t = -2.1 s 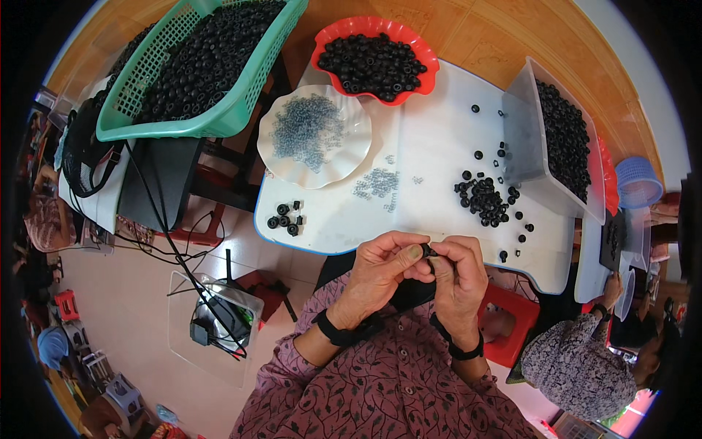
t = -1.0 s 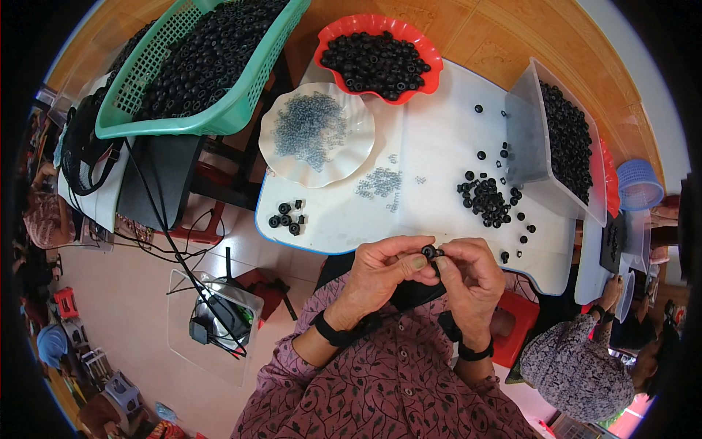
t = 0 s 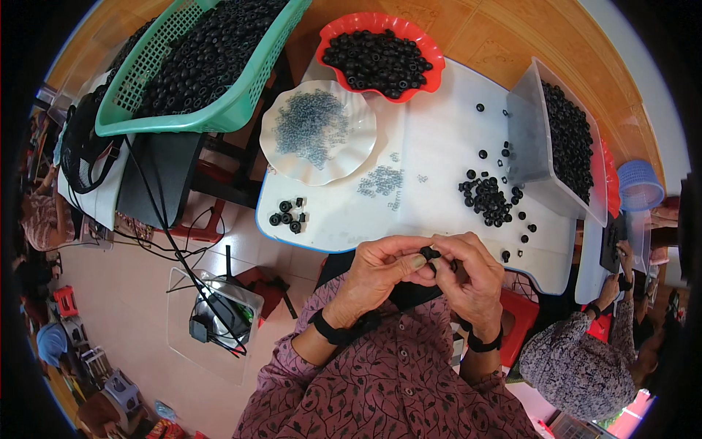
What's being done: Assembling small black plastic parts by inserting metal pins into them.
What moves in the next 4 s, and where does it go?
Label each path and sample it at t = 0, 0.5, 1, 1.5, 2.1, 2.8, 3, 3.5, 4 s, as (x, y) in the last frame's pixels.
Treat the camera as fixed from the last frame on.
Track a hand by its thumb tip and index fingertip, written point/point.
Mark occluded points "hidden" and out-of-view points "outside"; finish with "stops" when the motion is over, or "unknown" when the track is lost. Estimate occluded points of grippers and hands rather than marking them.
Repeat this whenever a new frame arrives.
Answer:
round black plastic cap: (426, 252) (427, 255) hidden hidden (404, 247) (413, 260) (416, 265) (424, 277) (432, 289)
left hand: (420, 259)/(431, 240) (422, 262)/(430, 243) (420, 258)/(429, 244) (419, 254)/(424, 243) (398, 244)/(412, 235) (418, 260)/(426, 247) (416, 261)/(423, 247) (415, 281)/(430, 264) (422, 297)/(443, 272)
right hand: (442, 260)/(439, 239) (443, 261)/(445, 238) (435, 265)/(437, 240) (432, 265)/(437, 236) (432, 254)/(435, 234) (406, 260)/(416, 230) (404, 260)/(414, 231) (406, 295)/(434, 247) (419, 304)/(453, 250)

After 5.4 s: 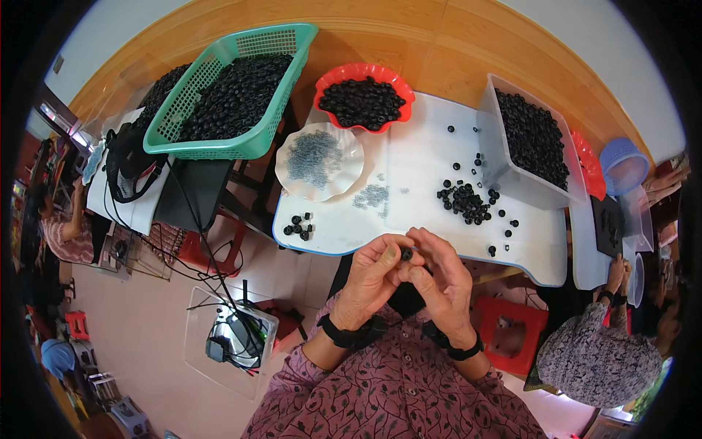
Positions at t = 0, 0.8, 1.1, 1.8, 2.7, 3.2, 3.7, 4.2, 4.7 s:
round black plastic cap: (406, 254) (403, 246) (401, 218) hidden hidden hidden hidden hidden hidden
round black plastic cap: hidden hidden hidden hidden hidden hidden (446, 210) (426, 227) (399, 231)
left hand: (393, 246)/(409, 243) (405, 255)/(403, 238) (390, 239)/(388, 223) (379, 230)/(377, 220) (374, 230)/(373, 220) (374, 230)/(372, 220) (373, 232)/(372, 221) (383, 240)/(386, 230) (391, 255)/(395, 242)
right hand: (414, 270)/(422, 234) (414, 248)/(411, 242) (410, 211)/(408, 213) (460, 166)/(457, 166) (460, 220)/(460, 211) (460, 224)/(461, 215) (447, 218)/(451, 207) (429, 234)/(437, 225) (399, 257)/(402, 246)

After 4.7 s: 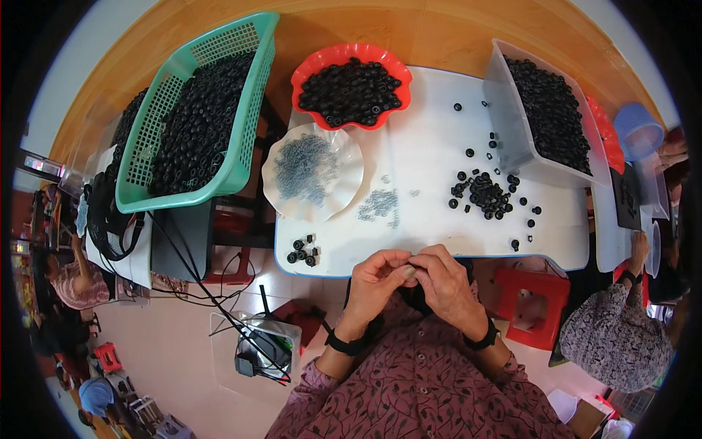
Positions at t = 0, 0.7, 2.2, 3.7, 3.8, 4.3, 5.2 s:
round black plastic cap: (413, 242) (372, 254) (369, 250) (413, 256) stops
tiny metal pin: hidden hidden (395, 233) hidden hidden (421, 257) hidden
left hand: (407, 268)/(410, 253) (363, 251)/(374, 243) (359, 249)/(369, 238) (405, 258)/(413, 246) (405, 258)/(413, 247) (406, 255)/(416, 245) (411, 252)/(421, 245)
right hand: (417, 271)/(418, 260) (397, 227)/(394, 218) (401, 232)/(397, 230) (425, 254)/(423, 249) (425, 254)/(423, 249) (428, 255)/(427, 250) (471, 213)/(476, 206)

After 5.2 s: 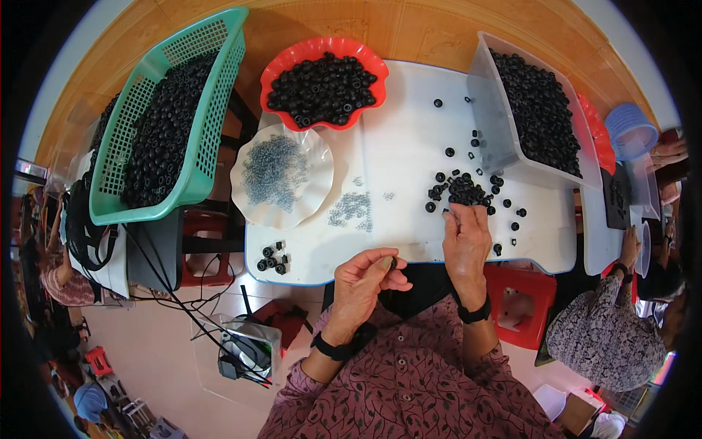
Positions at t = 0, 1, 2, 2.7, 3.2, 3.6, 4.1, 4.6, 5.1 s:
small black plastic insert: (445, 211) (420, 252) (409, 264) (412, 265) (407, 270) stops
left hand: (385, 259)/(396, 250) (387, 262)/(401, 253) (391, 270)/(404, 258) (383, 268)/(399, 257) (377, 269)/(395, 256) (380, 272)/(395, 257) (380, 274)/(394, 259) (382, 276)/(391, 260) (387, 278)/(392, 264)
right hand: (451, 216)/(455, 208) (425, 256)/(419, 244) (411, 272)/(411, 255) (415, 269)/(413, 260) (408, 274)/(408, 265) stops

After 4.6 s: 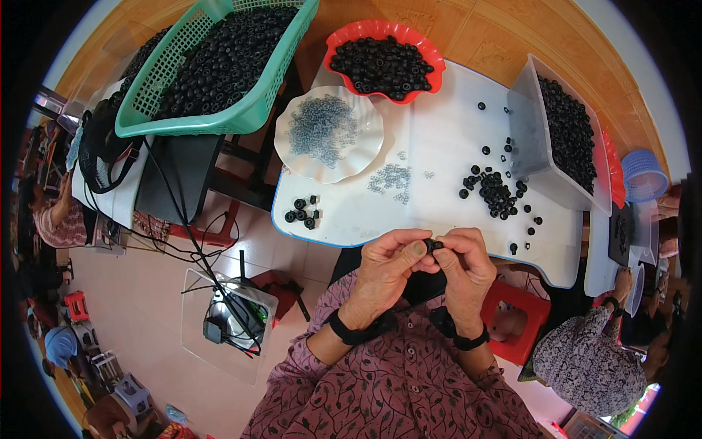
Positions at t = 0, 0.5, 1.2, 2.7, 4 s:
right hand: (437, 250)/(441, 240) (438, 251)/(442, 243) (437, 252)/(442, 245) (431, 249)/(432, 225) (414, 257)/(429, 226)

